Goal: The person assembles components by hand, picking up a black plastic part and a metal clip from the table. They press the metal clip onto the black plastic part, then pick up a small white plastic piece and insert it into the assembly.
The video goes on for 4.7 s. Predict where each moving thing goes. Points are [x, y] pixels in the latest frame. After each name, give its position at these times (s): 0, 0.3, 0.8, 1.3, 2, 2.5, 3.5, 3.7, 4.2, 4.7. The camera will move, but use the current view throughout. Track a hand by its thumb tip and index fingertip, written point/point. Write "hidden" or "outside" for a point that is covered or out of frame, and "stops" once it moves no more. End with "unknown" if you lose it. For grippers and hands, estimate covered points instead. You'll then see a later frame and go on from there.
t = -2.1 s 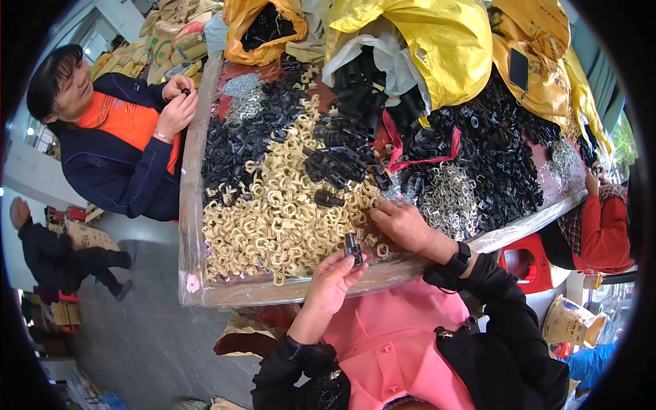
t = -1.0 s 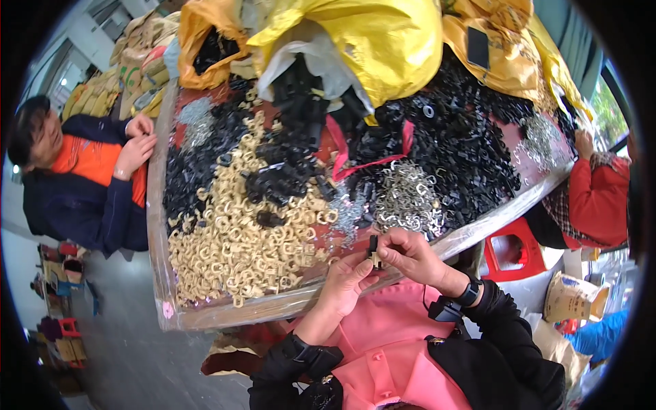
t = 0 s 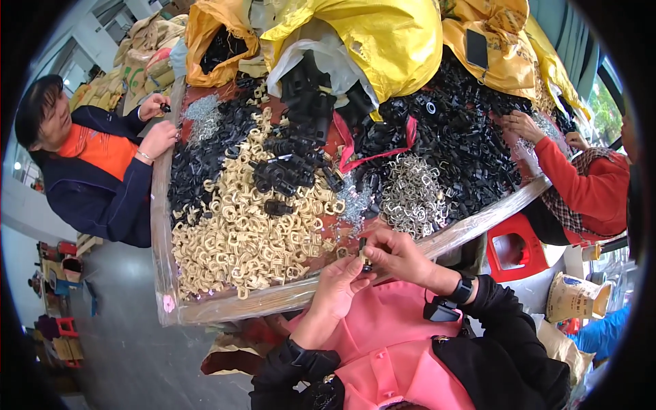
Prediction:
black plastic stem part: [366, 258] [355, 255] [369, 247] [391, 230] [340, 236] [321, 226] [350, 250] [351, 250] [364, 254] [377, 246]
beige plastic clip: [367, 262] [354, 258] [369, 250] hidden hidden hidden hidden hidden hidden hidden
small black plastic clip: hidden hidden [452, 199] [396, 237] hidden hidden hidden hidden hidden hidden
black plastic tube: hidden hidden hidden hidden hidden [338, 135] [383, 245] [380, 245] [396, 261] [402, 256]
left hand: [356, 260]/[363, 258] [349, 260]/[357, 255] [365, 252]/[371, 247] [389, 242]/[394, 233] [335, 243]/[343, 236] [315, 236]/[321, 226] [357, 251]/[356, 234] [361, 255]/[355, 235] [376, 264]/[353, 220] [383, 266]/[362, 221]
right hand: [366, 252]/[371, 251] [408, 224]/[412, 219] [450, 190]/[452, 185] [399, 246]/[398, 231] [347, 143]/[340, 138] [353, 144]/[345, 127] [383, 264]/[381, 234] [378, 265]/[375, 236] [390, 290]/[364, 231] [401, 289]/[368, 233]

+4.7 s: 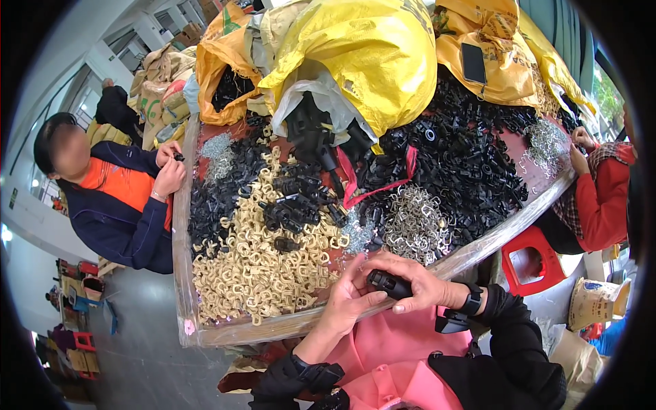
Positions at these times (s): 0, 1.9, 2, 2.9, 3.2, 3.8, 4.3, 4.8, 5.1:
black plastic stem part: hidden [332, 254] [332, 261] [336, 284] [355, 283] [373, 284] [372, 284] [382, 294] [377, 287]
left hand: [383, 296]/[366, 254] [322, 252]/[331, 247] [321, 258]/[330, 252] [340, 286]/[340, 276] [351, 282]/[362, 269] [368, 289]/[378, 275] [365, 289]/[378, 277] [374, 294]/[387, 284] [368, 291]/[381, 281]
right hand: [396, 318]/[367, 266] [388, 277]/[387, 268] [383, 276]/[383, 267] [381, 257]/[384, 255] [380, 284]/[380, 278] [383, 294]/[381, 288] [387, 297]/[383, 286] [396, 313]/[378, 298] [399, 304]/[386, 284]

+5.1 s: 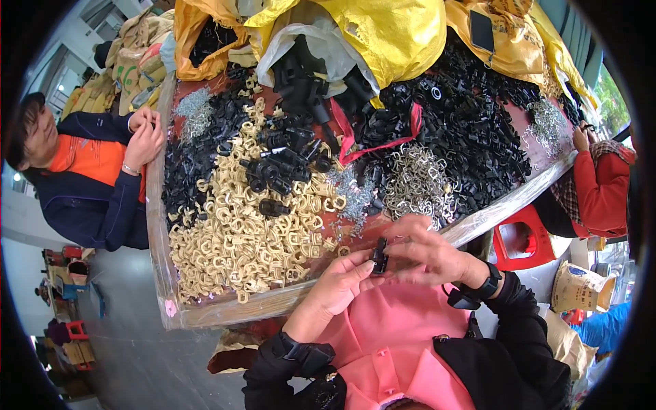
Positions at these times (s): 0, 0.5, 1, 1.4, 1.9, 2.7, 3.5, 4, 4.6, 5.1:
black plastic stem part: [379, 257] [378, 246] [377, 239] [381, 234] [384, 241] [388, 247] [385, 252] [323, 258] [323, 253] [329, 250]
metal clip: hidden hidden hidden [417, 204] [399, 237] [396, 248] hidden hidden hidden hidden
left hand: [369, 262]/[382, 250] [370, 253]/[380, 245] [367, 246]/[377, 237] [373, 243]/[381, 230] [373, 251]/[386, 230] [379, 258]/[389, 241] [379, 261]/[388, 249] [321, 268]/[327, 259] [318, 262]/[323, 253] [321, 257]/[333, 241]
right hand: [403, 278]/[391, 255] [422, 212]/[425, 205] [420, 205]/[425, 206] [423, 202]/[427, 204] [407, 235]/[405, 238] [402, 248]/[406, 246] [394, 263]/[396, 258] [359, 265]/[359, 256] [348, 244]/[341, 233] [362, 259]/[351, 245]

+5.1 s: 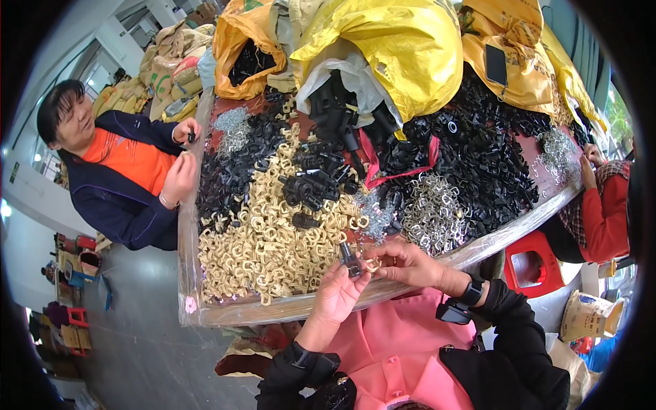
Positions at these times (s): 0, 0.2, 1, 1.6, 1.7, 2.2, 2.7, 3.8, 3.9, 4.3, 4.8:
black plastic stem part: [351, 261] [359, 261] [342, 260] [346, 258] [349, 257] [373, 263] [378, 264] [381, 254] [382, 255] [390, 255] [389, 256]
beige plastic clip: [373, 263] [385, 266] [376, 251] [370, 241] [376, 244] [388, 257] [381, 267] [382, 260] [384, 260] stops
small black plastic clip: hidden hidden hidden hidden hidden hidden hidden [473, 204] [472, 201] [437, 234] [394, 264]
left hand: [343, 267]/[355, 254] [351, 267]/[361, 255] [339, 267]/[345, 260] [341, 264]/[347, 259] [346, 263]/[352, 258] [368, 270]/[374, 262] [373, 270]/[381, 262] [376, 261]/[381, 255] [377, 261]/[381, 254] [385, 260]/[390, 254] [384, 263]/[390, 255]
right hand: [379, 270]/[370, 257] [384, 274]/[378, 260] [396, 257]/[392, 251] [371, 240]/[371, 236] [377, 242]/[376, 238] [390, 246]/[388, 250] [392, 264]/[393, 252] [479, 204]/[478, 195] [478, 203]/[475, 196] [444, 227]/[439, 222] [397, 261]/[394, 252]

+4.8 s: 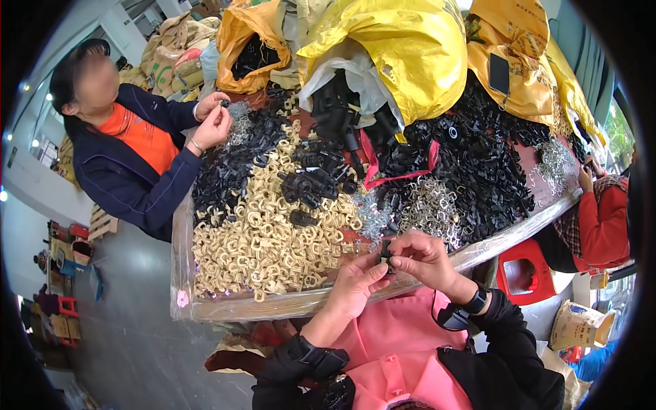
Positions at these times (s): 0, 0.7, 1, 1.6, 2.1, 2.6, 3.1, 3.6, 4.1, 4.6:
black plastic stem part: [386, 257] [362, 256] [346, 255] [321, 256] [347, 269] [383, 270] [383, 277] [392, 270] [394, 273] [394, 275]
beige plastic clip: [384, 262] [360, 261] hidden hidden hidden hidden hidden hidden [388, 275] [390, 277]
black plastic tube: hidden hidden hidden hidden [372, 166] [450, 186] stops
black plastic tube: hidden hidden hidden hidden [394, 164] [460, 188] [473, 200] [485, 200] stops
left hand: [381, 264]/[387, 256] [359, 263]/[365, 247] [346, 263]/[346, 246] [321, 266]/[321, 248] [348, 272]/[347, 256] [376, 269]/[378, 260] [380, 281]/[380, 269] [388, 276]/[386, 264] [372, 264]/[385, 260] [380, 271]/[386, 263]
right hand: [394, 262]/[392, 253] [379, 259]/[376, 237] [362, 194]/[359, 181] [356, 153]/[350, 134] [402, 177]/[389, 153] [456, 201]/[456, 176] [468, 207]/[471, 184] [419, 275]/[419, 249] [404, 279]/[398, 266] [405, 283]/[400, 268]

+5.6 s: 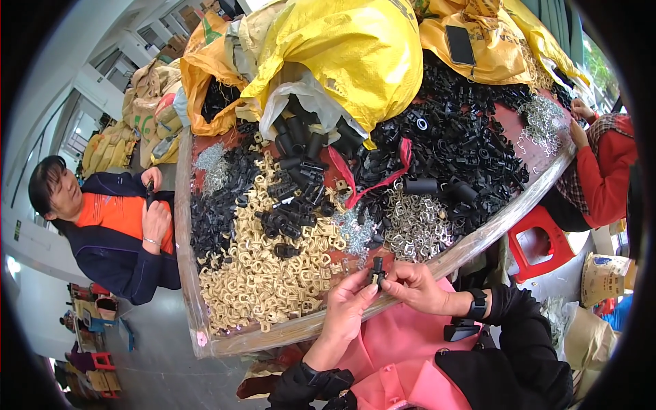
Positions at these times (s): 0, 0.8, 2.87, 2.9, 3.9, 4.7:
black plastic stem part: [376, 274] [365, 273] [366, 297] [363, 301] hidden hidden
black plastic tube: [421, 187] [422, 182] [387, 293] [385, 296] [390, 321] [393, 336]
left hand: [373, 286]/[370, 267] [357, 280]/[360, 265] [363, 287]/[370, 273] [363, 284]/[376, 272] [378, 279]/[401, 285] [394, 291]/[413, 282]
right hand: [384, 285]/[391, 288] [434, 192]/[430, 171] [388, 305]/[378, 280] [387, 307]/[377, 281] [388, 327]/[375, 304] [393, 342]/[385, 319]

